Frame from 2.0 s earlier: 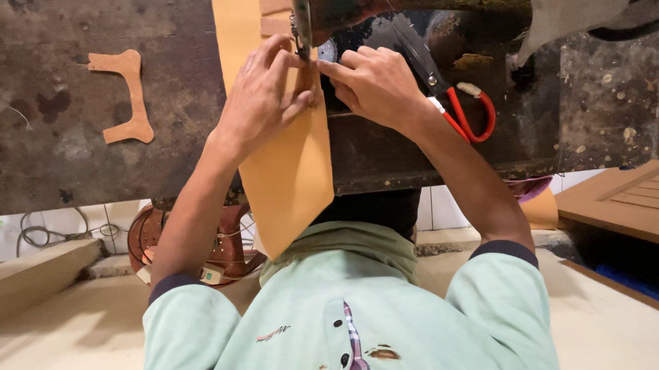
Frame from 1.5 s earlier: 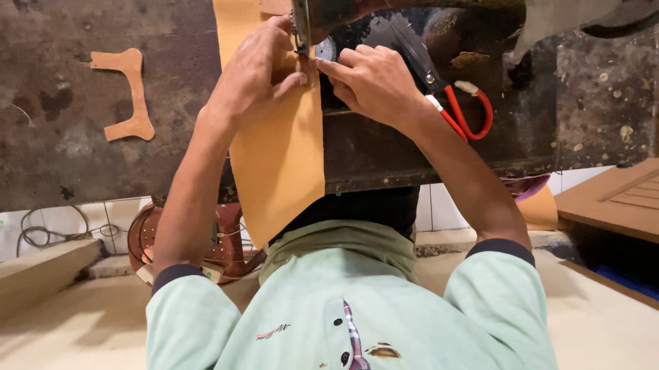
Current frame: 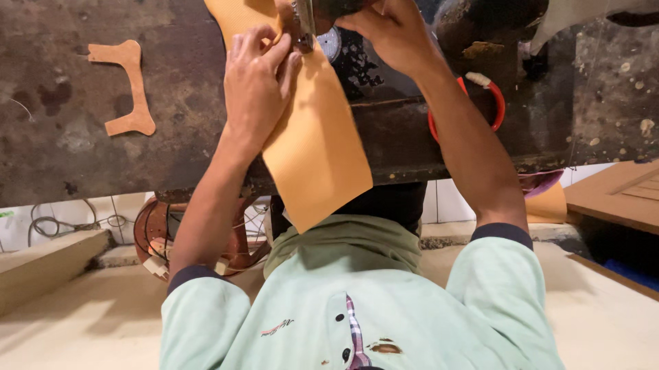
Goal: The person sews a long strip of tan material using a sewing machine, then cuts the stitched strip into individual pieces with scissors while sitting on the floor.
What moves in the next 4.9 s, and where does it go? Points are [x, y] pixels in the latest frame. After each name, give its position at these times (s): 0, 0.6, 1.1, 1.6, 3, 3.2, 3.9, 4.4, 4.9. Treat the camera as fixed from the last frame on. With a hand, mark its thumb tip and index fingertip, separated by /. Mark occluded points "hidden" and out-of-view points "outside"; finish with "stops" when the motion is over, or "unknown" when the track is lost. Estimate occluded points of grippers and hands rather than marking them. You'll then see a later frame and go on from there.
long tan material strip: [304, 108] [314, 87] [318, 85] [308, 82] [294, 85] [295, 83] [299, 85] [295, 89] [290, 86]
U-shaped brown leather piece: [138, 88] [138, 88] [138, 88] [138, 88] [182, 142] [276, 134] [332, 91] [335, 94] [319, 95]
left hand: [297, 55]/[287, 36] [298, 61]/[287, 49] [304, 57]/[294, 42] [304, 36]/[296, 9] [172, 113]/[149, 100] [258, 78]/[246, 63] [311, 74]/[317, 59] [342, 68]/[321, 50] [331, 67]/[320, 49]
right hand: [345, 14]/[349, 23] [342, 11]/[333, 13] outside unknown

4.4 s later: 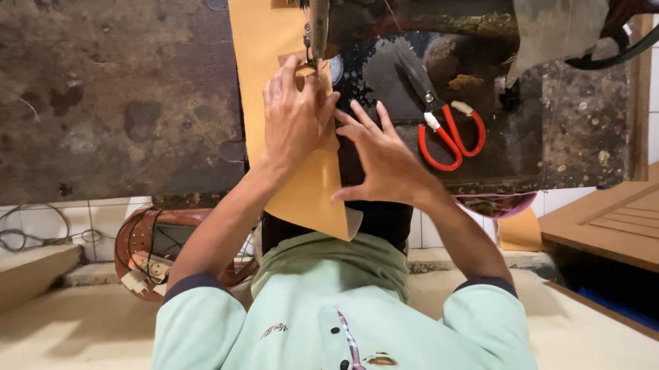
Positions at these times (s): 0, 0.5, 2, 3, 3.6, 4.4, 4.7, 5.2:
long tan material strip: [288, 113] [283, 110] [220, 113] [227, 116] [270, 115] [287, 110] [292, 126] [294, 126]
U-shaped brown leather piece: [327, 118] [312, 119] [288, 92] [284, 97] [308, 110] [326, 109] [327, 111] [322, 107]
left hand: [334, 97]/[314, 79] [323, 95]/[314, 78] [300, 90]/[304, 77] [304, 93]/[301, 82] [311, 97]/[304, 83] [322, 112]/[314, 82] [320, 123]/[324, 99] [320, 125]/[314, 96]
right hand: [335, 198]/[345, 127] [642, 17]/[639, 13] [368, 46]/[367, 48] [355, 41]/[351, 39] [352, 41]/[350, 43] [320, 224]/[324, 200] [334, 219]/[333, 224] [366, 218]/[370, 215]

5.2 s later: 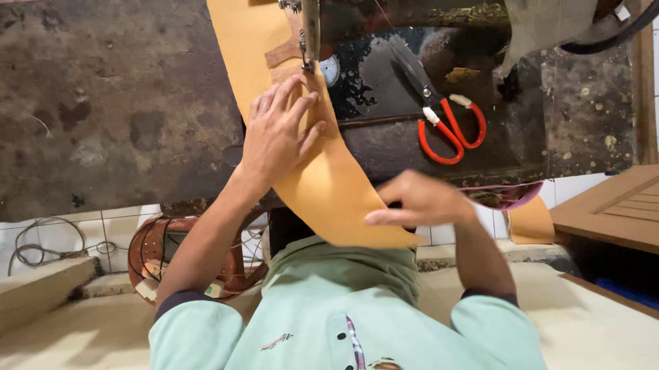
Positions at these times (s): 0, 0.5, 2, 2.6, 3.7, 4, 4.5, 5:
U-shaped brown leather piece: [319, 108] [320, 101] [318, 84] [318, 84] [317, 94] stops
left hand: [320, 127]/[312, 97] [318, 126]/[313, 95] [327, 112]/[321, 87] [327, 110]/[320, 85] [322, 120]/[316, 91] [322, 119]/[316, 92] [323, 117]/[316, 89] [322, 115]/[311, 89]
right hand: [371, 217]/[375, 214] [336, 96]/[326, 78] [336, 84]/[325, 67] [336, 83]/[325, 67] [336, 92]/[324, 77] stops

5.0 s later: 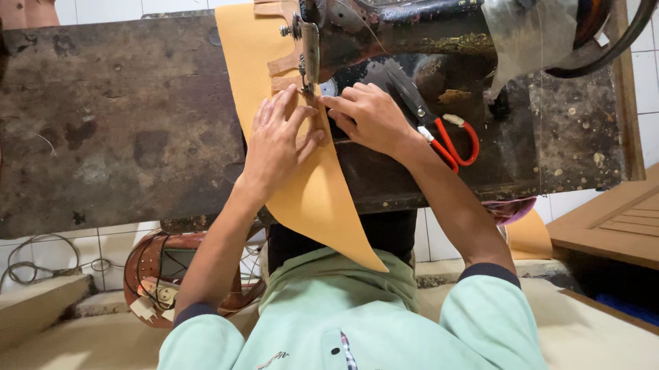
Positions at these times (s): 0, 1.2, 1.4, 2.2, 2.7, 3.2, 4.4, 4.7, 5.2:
long tan material strip: [291, 144] [288, 143] [285, 132] [284, 139] [275, 137] [274, 140] [317, 140] stops
U-shaped brown leather piece: [316, 111] [312, 109] [309, 103] [305, 91] [301, 85] [294, 83] [289, 74] stops
left hand: [320, 135]/[310, 110] [311, 128]/[293, 119] [312, 124]/[293, 114] [301, 107]/[296, 84] [296, 97]/[304, 82] [293, 91]/[300, 78] [301, 105]/[291, 92] stops
right hand: [335, 116]/[323, 99] [335, 119]/[324, 102] [334, 117]/[324, 101] [332, 118]/[323, 101] [344, 70]/[348, 73] [344, 70]/[336, 72] [338, 75]/[355, 86] [340, 74]/[342, 84] [485, 68]/[485, 51]

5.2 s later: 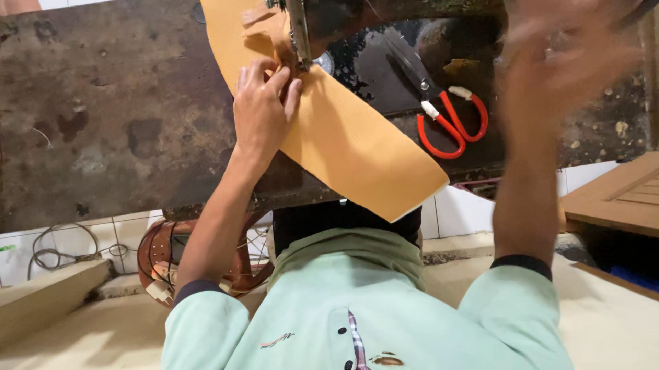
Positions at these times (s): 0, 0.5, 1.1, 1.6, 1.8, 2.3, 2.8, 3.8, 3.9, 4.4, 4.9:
long tan material strip: [314, 113] [295, 112] [272, 109] [230, 114] [227, 115] [222, 122] [233, 149] [216, 133] [213, 134] [213, 132] [194, 98]
U-shaped brown leather piece: [283, 49] [285, 29] [276, 14] [213, 15] [211, 17] [208, 41] [221, 82] [233, 100] [231, 95] [230, 95] [228, 107]
red-handled scissors: [432, 96] [432, 96] [432, 96] [432, 96] [432, 96] [429, 97] [276, 140] [313, 119] [311, 115] [317, 124] [318, 117]
left hand: [297, 83]/[287, 71] [290, 68]/[268, 66] [267, 49]/[254, 50] [200, 46]/[190, 52] [204, 54]/[193, 61] [203, 80]/[194, 87] [190, 89]/[190, 100] [213, 148]/[199, 121] [220, 144]/[205, 116] [234, 140]/[216, 125] [239, 146]/[216, 130]

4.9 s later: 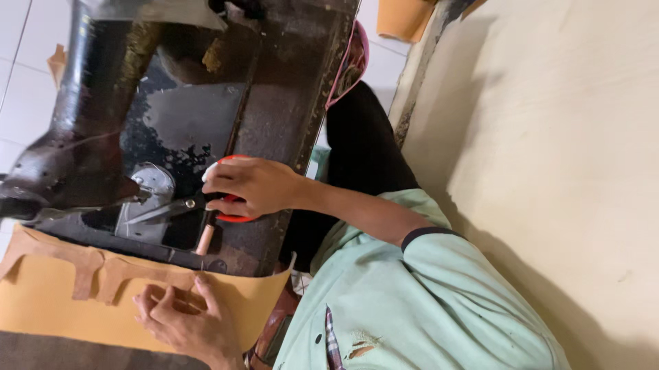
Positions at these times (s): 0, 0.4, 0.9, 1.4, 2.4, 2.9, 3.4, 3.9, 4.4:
long tan material strip: [129, 303] [135, 301] [149, 303] [147, 301] [150, 301] [194, 368] outside [574, 358] [417, 99]
U-shaped brown leather piece: [154, 273] [154, 271] [157, 273] [154, 274] [100, 282] hidden hidden hidden hidden
red-handled scissors: [199, 201] [199, 201] [199, 199] [200, 199] [246, 150] [313, 88] outside outside outside
left hand: [198, 278]/[172, 293] [201, 276]/[174, 293] [200, 280]/[176, 296] [199, 282]/[175, 297] [155, 307]/[140, 284] unknown
right hand: [212, 211]/[210, 192] [212, 210]/[207, 190] [214, 210]/[207, 188] [216, 211]/[208, 190] [269, 154]/[241, 136] [306, 89]/[295, 109] outside [409, 19]/[363, 2] outside

